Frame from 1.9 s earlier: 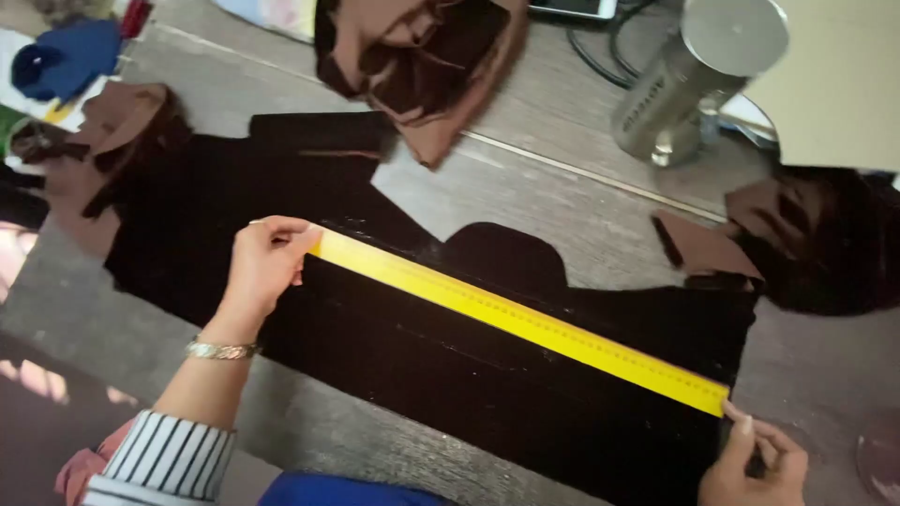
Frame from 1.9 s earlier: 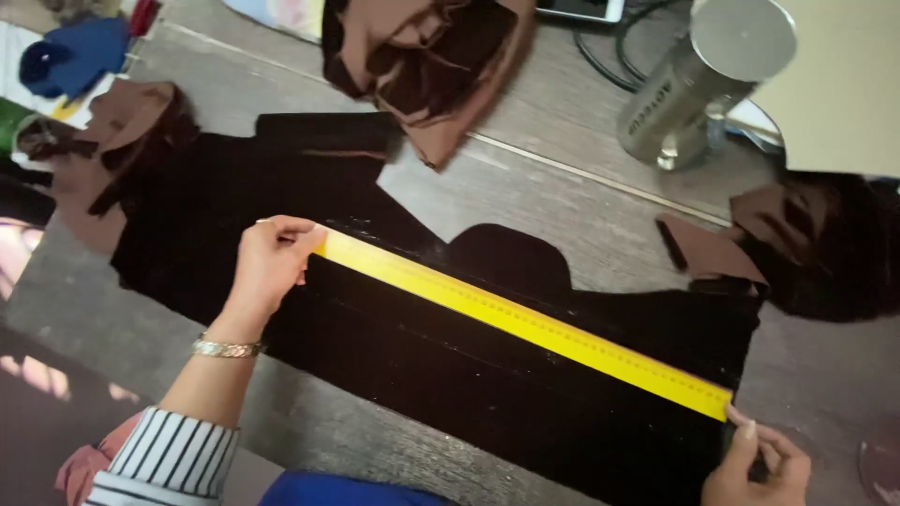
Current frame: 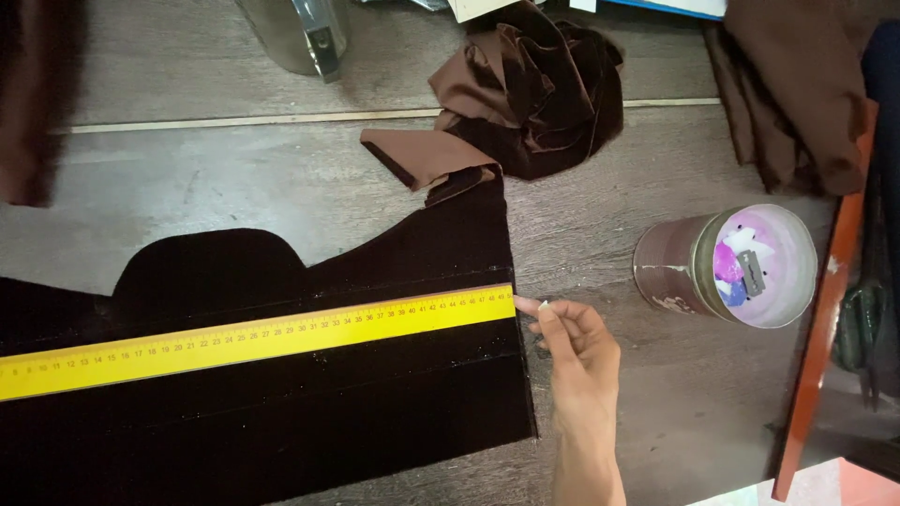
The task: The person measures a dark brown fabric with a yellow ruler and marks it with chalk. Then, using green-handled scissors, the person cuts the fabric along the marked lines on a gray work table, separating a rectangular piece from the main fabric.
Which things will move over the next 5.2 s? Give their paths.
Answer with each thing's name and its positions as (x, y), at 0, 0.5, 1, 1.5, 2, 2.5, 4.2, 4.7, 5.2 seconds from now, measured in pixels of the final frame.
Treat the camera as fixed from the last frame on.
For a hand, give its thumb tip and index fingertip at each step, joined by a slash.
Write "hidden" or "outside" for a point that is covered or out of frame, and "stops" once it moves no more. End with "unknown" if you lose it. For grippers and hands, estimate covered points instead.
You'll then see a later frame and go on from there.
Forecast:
yellow ruler: (211, 346) (216, 347) (230, 349) (189, 388) (94, 400) (73, 427) (218, 348) outside outside
small white chalk piece: (544, 305) (547, 303) (547, 310) (132, 307) outside hidden (538, 322) (560, 497) (560, 498)
right hand: (545, 309)/(542, 315) (546, 308)/(543, 313) (542, 315)/(542, 314) (145, 307)/(146, 293) outside outside (540, 327)/(539, 332) (564, 500)/outside (564, 499)/outside

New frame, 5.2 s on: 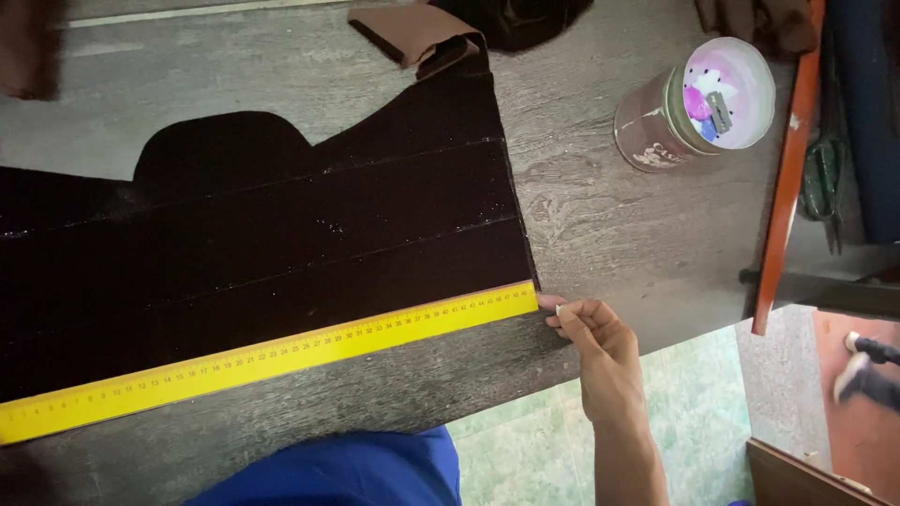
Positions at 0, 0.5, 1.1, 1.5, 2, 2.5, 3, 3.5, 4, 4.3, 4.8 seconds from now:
yellow ruler: (274, 358) (279, 357) (228, 365) (150, 394) (129, 412) (202, 372) (232, 361) (77, 437) outside outside outside
small white chalk piece: (560, 309) (555, 308) (271, 245) outside outside outside outside (44, 277) hidden hidden hidden
right hand: (563, 309)/(560, 320) (558, 313)/(555, 321) (279, 236)/(277, 210) outside outside outside outside (51, 282)/(62, 273) outside outside outside

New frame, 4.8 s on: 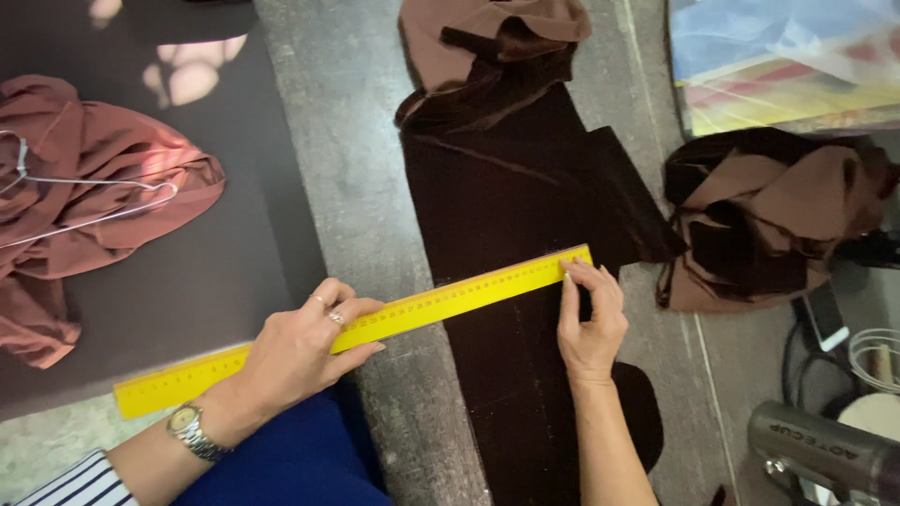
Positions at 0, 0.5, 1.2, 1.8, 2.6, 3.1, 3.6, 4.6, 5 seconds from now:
left hand: (375, 350)/(376, 312) (378, 345)/(377, 309) (376, 344)/(378, 307) (375, 341)/(378, 305) (545, 333)/(544, 297) (526, 328)/(529, 308) (521, 330)/(521, 330) (528, 322)/(533, 305) (523, 322)/(528, 302)
right hand: (567, 277)/(567, 276) (573, 276)/(570, 275) (571, 275)/(569, 274) (571, 274)/(570, 272) (569, 276)/(568, 275) (537, 256)/(545, 249) (450, 270)/(463, 269) (518, 269)/(518, 263) (559, 254)/(563, 250)

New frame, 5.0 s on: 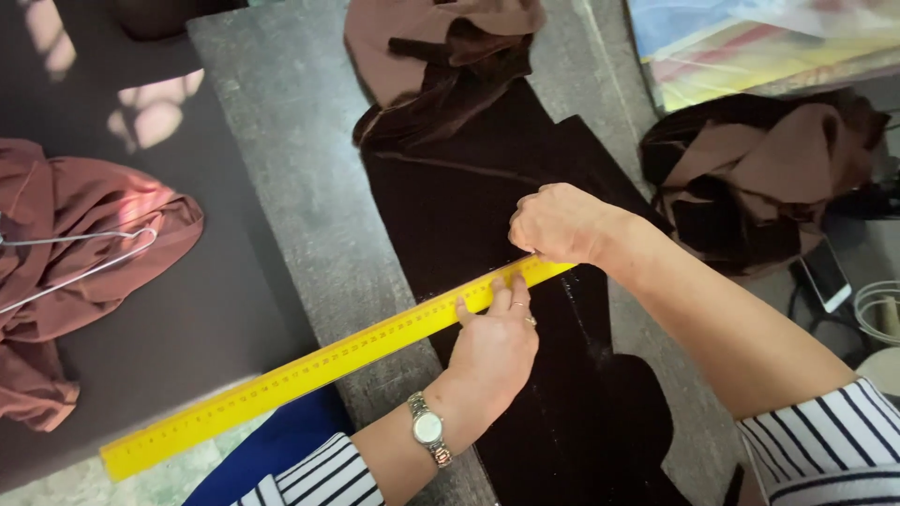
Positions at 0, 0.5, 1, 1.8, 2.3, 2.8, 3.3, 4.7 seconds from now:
yellow ruler: (352, 354) (332, 364) (380, 343) outside (659, 505) (724, 475) (745, 464) (745, 464)
small white chalk piece: hidden (582, 291) (654, 414) outside outside hidden hidden hidden
left hand: (507, 332)/(511, 309) (446, 347)/(443, 309) (384, 364)/(372, 360) (537, 422)/(541, 417) (441, 345)/(445, 338) (443, 341)/(434, 340) (494, 359)/(492, 357) outside
right hand: (539, 254)/(542, 250) (583, 298)/(591, 303) (654, 421)/(655, 407) outside outside outside outside outside

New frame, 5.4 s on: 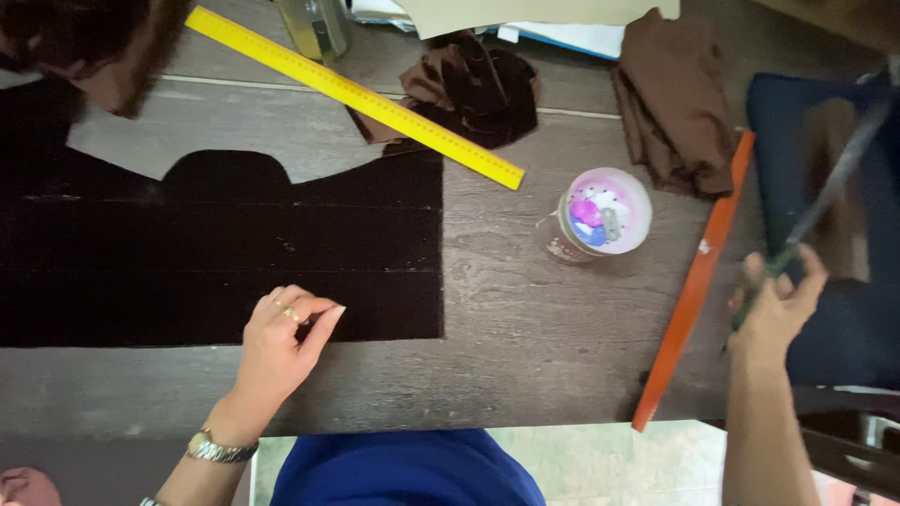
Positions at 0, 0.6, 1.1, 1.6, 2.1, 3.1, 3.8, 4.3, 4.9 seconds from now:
green-handled scissors: (802, 232) (492, 380) outside (444, 461) (430, 477) (443, 452) (450, 459) (444, 454) (444, 465)
left hand: (340, 312)/(334, 313) (343, 276)/(357, 255) (406, 294)/(426, 273) (404, 289)/(421, 273) (403, 316)/(412, 310) (397, 325)/(413, 320) stops
right hand: (752, 260)/(796, 250) (498, 392)/(511, 435) outside (438, 469)/(420, 494) (443, 487)/(403, 500) (435, 460)/(420, 478) (435, 465)/(438, 469) (431, 467)/(437, 505) (428, 467)/(431, 498)

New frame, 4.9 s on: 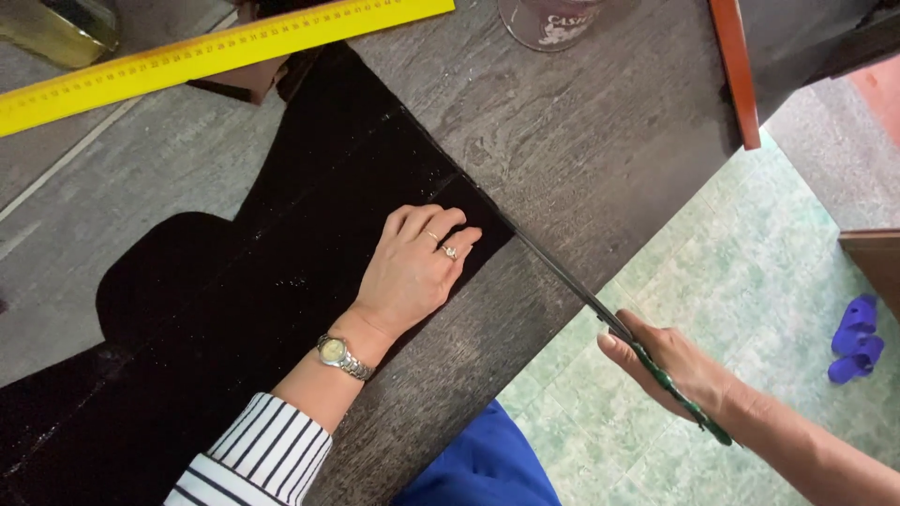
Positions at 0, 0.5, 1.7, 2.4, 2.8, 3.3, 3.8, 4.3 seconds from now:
green-handled scissors: (613, 323) (616, 332) (598, 323) (580, 308) (573, 298) (564, 293) (558, 291) (556, 281)
left hand: (471, 246)/(474, 235) (466, 245)/(474, 229) (465, 247)/(464, 239) (464, 247)/(463, 240) stops
right hand: (601, 337)/(622, 357) (599, 342)/(636, 356) (583, 334)/(621, 358) (562, 312)/(573, 333) (562, 315)/(590, 345) (543, 297)/(567, 284) (543, 304)/(557, 297) (533, 284)/(542, 299)

